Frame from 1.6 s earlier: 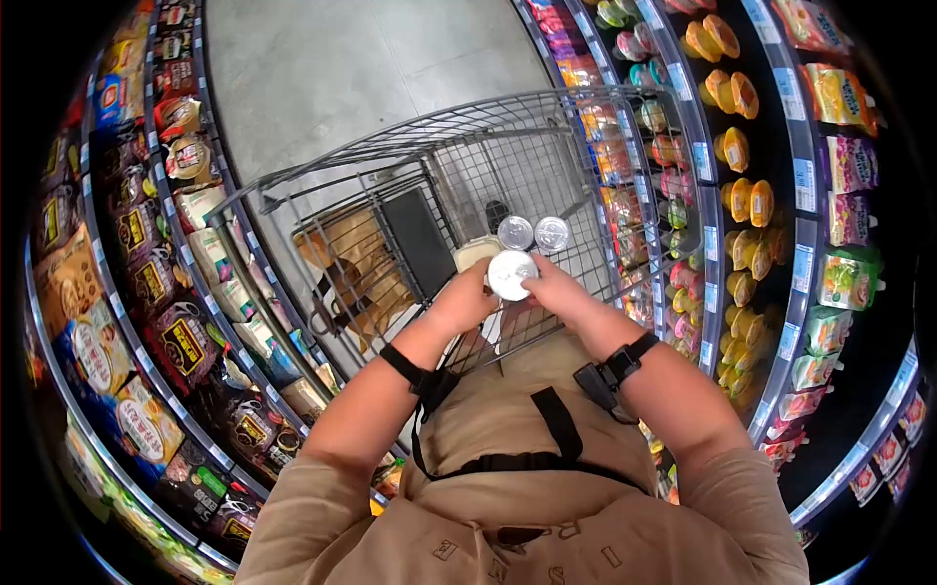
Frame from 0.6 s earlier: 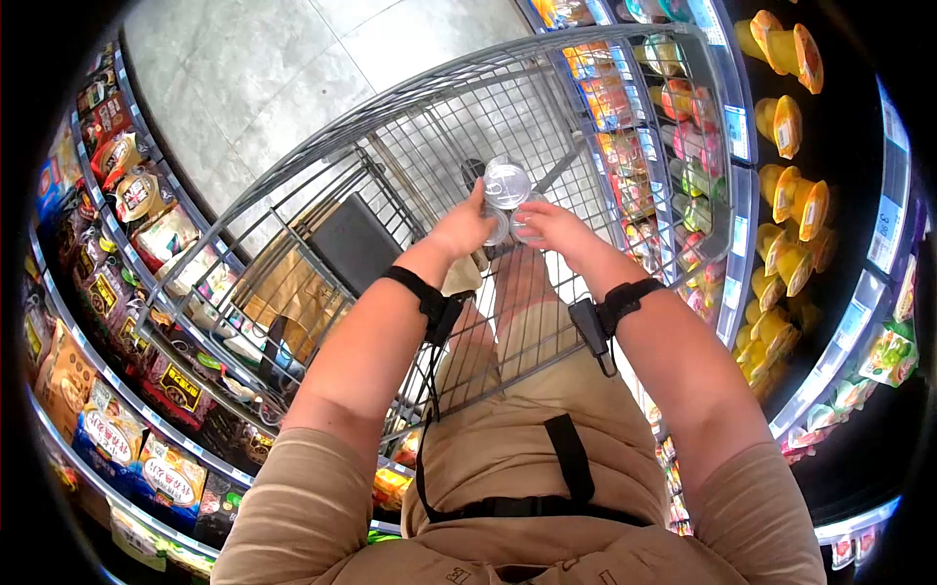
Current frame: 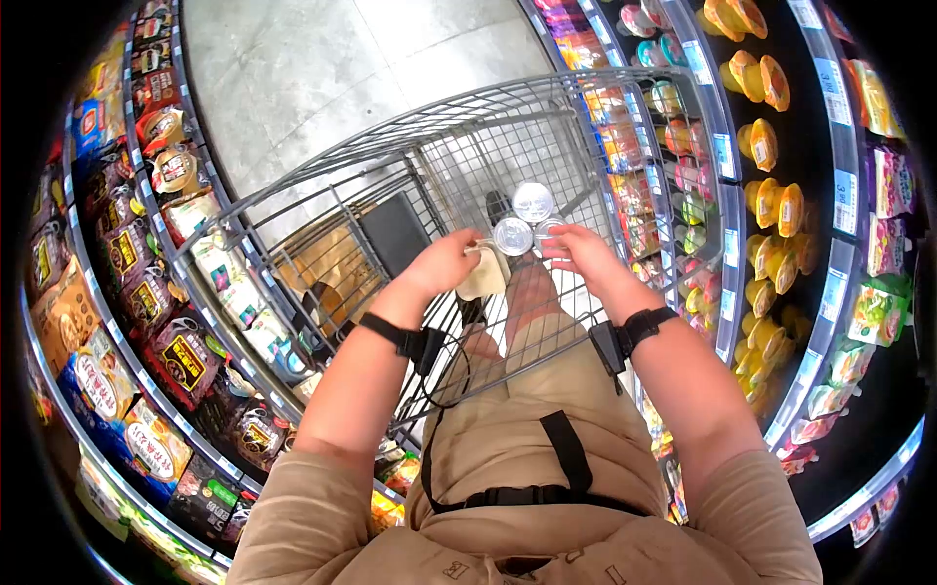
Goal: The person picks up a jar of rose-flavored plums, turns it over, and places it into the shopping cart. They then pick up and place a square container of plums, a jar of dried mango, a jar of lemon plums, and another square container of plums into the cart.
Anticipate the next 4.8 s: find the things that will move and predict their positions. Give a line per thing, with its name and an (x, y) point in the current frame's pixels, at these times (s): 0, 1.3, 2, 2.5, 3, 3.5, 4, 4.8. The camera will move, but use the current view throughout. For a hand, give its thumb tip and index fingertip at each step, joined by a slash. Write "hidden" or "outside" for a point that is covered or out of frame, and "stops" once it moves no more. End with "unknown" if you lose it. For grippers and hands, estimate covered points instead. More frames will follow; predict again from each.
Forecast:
round plum jar with red label: hidden hidden (800, 557) (800, 557) (800, 557) (800, 557) (799, 557) outside
left hand: (477, 253)/(480, 237) (352, 479)/(353, 462) (524, 488)/(543, 470) (692, 515)/(707, 502) (740, 540)/(754, 533) (781, 571)/(791, 573) (792, 558)/(815, 551) outside/(792, 580)
right hand: (558, 233)/(548, 228) (629, 445)/(622, 428) (672, 498)/(672, 485) (698, 526)/(702, 518) (718, 544)/(725, 539) (747, 580)/(765, 577) (762, 583)/(786, 573) outside

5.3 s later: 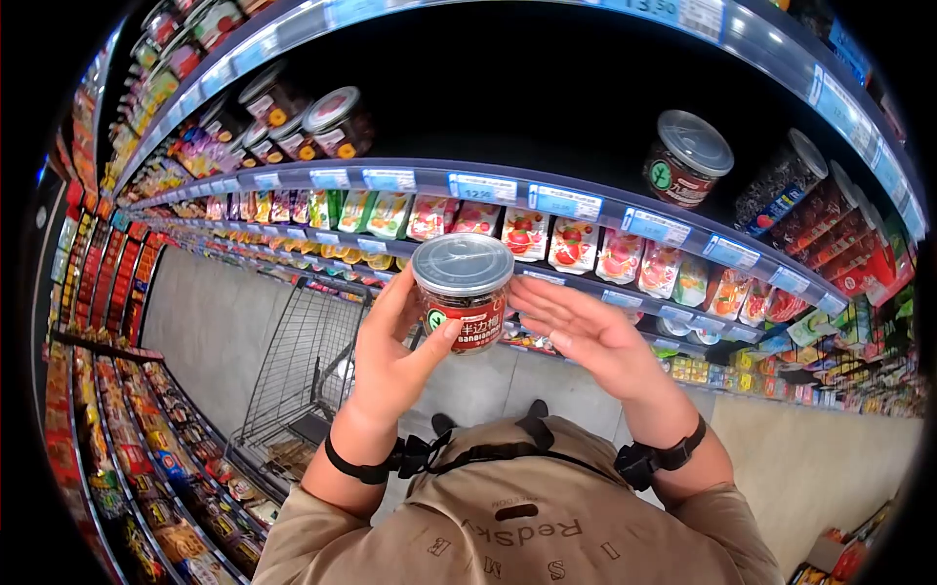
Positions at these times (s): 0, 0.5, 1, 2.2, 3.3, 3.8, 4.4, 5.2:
round plum jar with red label: (463, 290) (316, 392) (240, 457) (209, 447) (341, 354) (350, 349) stops
left hand: (456, 322)/(427, 254) (320, 422)/(288, 364) (239, 474)/(226, 441) (219, 465)/(202, 444) (339, 364)/(342, 355) (350, 357)/(349, 355) (346, 365)/(348, 359) (326, 394)/(331, 390)
right hand: (551, 338)/(525, 274) (332, 427)/(333, 368) (249, 462)/(250, 442) (218, 446)/(209, 431) (340, 349)/(348, 343) (351, 344)/(362, 341) (362, 350)/(375, 344) (357, 354)/(366, 347)

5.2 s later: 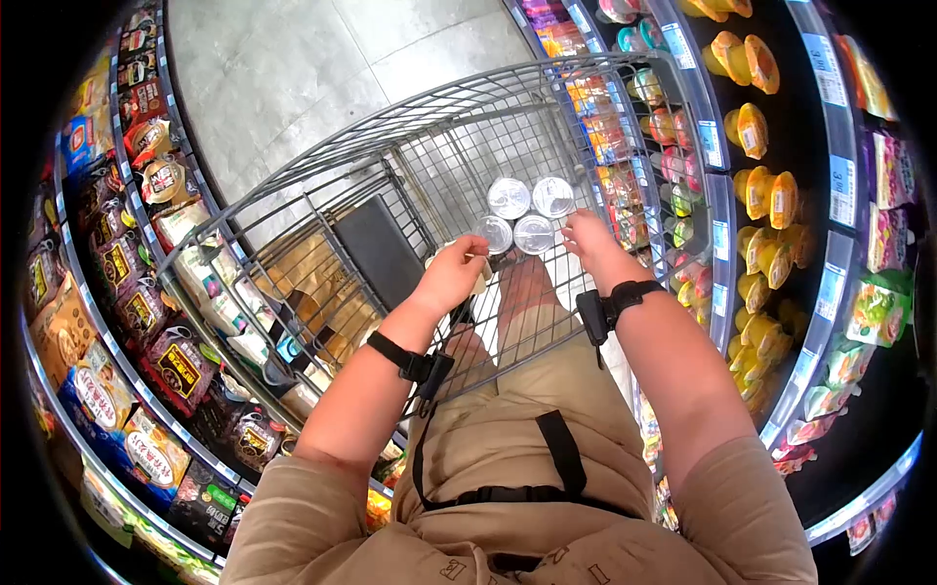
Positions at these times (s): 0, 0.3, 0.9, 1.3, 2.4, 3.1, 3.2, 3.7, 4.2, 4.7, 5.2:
round plum jar with dark label: hidden hidden hidden hidden (778, 566) (778, 566) (778, 566) (778, 566) (778, 566) (773, 581) outside
left hand: (477, 257)/(485, 245) (433, 291)/(443, 269) (263, 461)/(260, 446) (301, 477)/(303, 466) (667, 546)/(684, 540) (709, 552)/(720, 547) (717, 558)/(727, 554) (769, 580)/(776, 582) (774, 570)/(795, 564) (762, 583)/(786, 583) outside
right hand: (565, 218)/(571, 206) (580, 227)/(578, 210) (630, 401)/(621, 377) (636, 482)/(634, 465) (644, 537)/(647, 528) (664, 544)/(669, 538) (673, 547)/(679, 541) (721, 579)/(735, 574) (749, 582)/(768, 578) outside outside

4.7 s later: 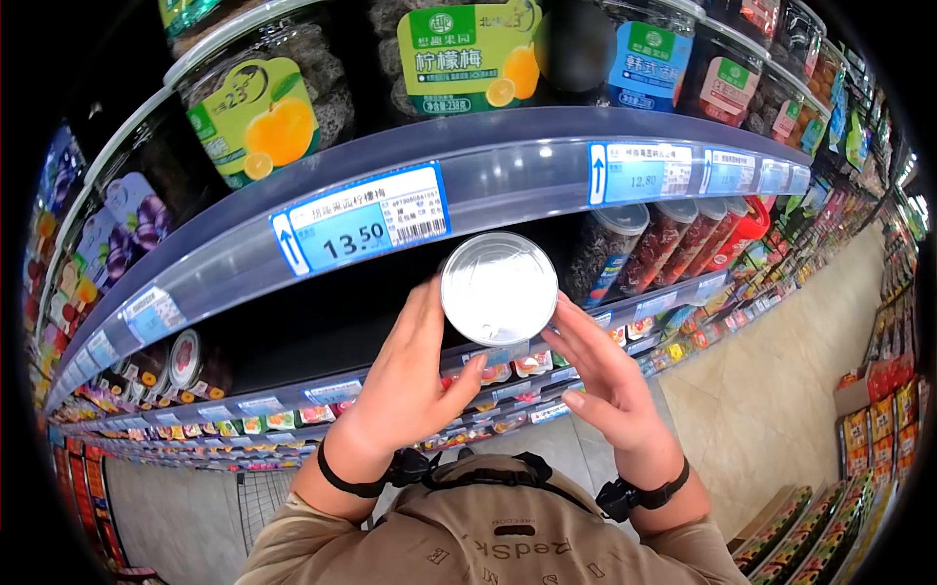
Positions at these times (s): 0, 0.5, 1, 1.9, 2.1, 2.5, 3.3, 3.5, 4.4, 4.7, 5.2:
round plum jar with dark label: (499, 290) (536, 441) (518, 540) outside outside outside outside outside (317, 560) (329, 560) (328, 565)
left hand: (480, 356)/(449, 262) (533, 487)/(497, 425) (522, 569)/(487, 532) outside outside outside outside outside (321, 565)/(319, 562) (330, 567)/(328, 566) (342, 583)/outside
right hand: (566, 391)/(554, 303) (619, 502)/(590, 462) (601, 559)/(567, 527) outside outside outside outside outside (311, 558)/(320, 554) (311, 558)/(321, 553) (344, 573)/(353, 572)

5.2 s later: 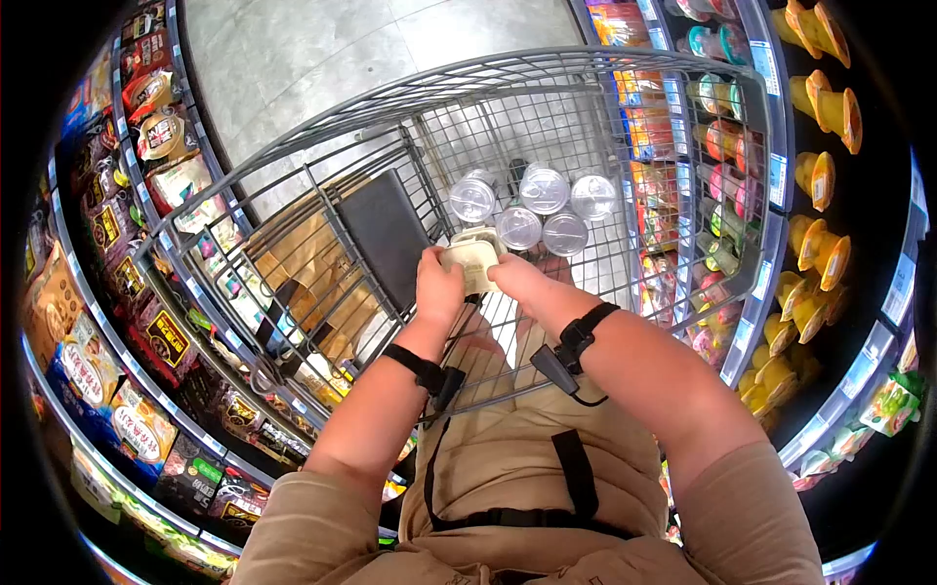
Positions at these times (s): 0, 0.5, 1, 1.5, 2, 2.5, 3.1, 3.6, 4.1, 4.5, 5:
square plum container with cream lid: (473, 262) (475, 266) (445, 316) outside outside outside outside outside outside outside outside
left hand: (454, 261)/(437, 244) (460, 272)/(454, 270) (410, 338)/(409, 311) outside outside outside outside outside outside outside outside
right hand: (487, 272)/(485, 267) (488, 264)/(491, 258) (487, 306)/(501, 292) outside/(486, 583) outside outside outside outside outside outside outside

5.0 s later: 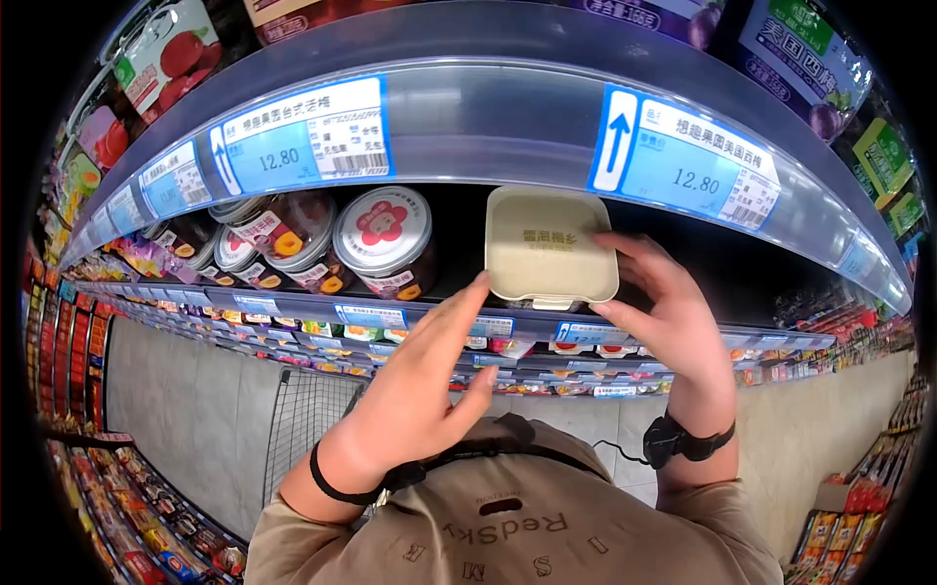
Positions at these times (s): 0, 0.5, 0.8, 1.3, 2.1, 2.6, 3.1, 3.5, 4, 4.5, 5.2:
square plum container with cream lid: (550, 249) (514, 244) (507, 244) (489, 232) (489, 232) (489, 232) (489, 232) (489, 232) (489, 232) hidden hidden
left hand: (485, 372)/(479, 274) (453, 383)/(449, 292) unknown
right hand: (595, 308)/(595, 235) (549, 303)/(557, 232) (538, 302)/(547, 234) (563, 323)/(569, 247) (555, 437)/(540, 422) (400, 576)/(384, 562) outside outside (290, 557)/(288, 551) (342, 508)/(346, 502) (365, 504)/(372, 490)

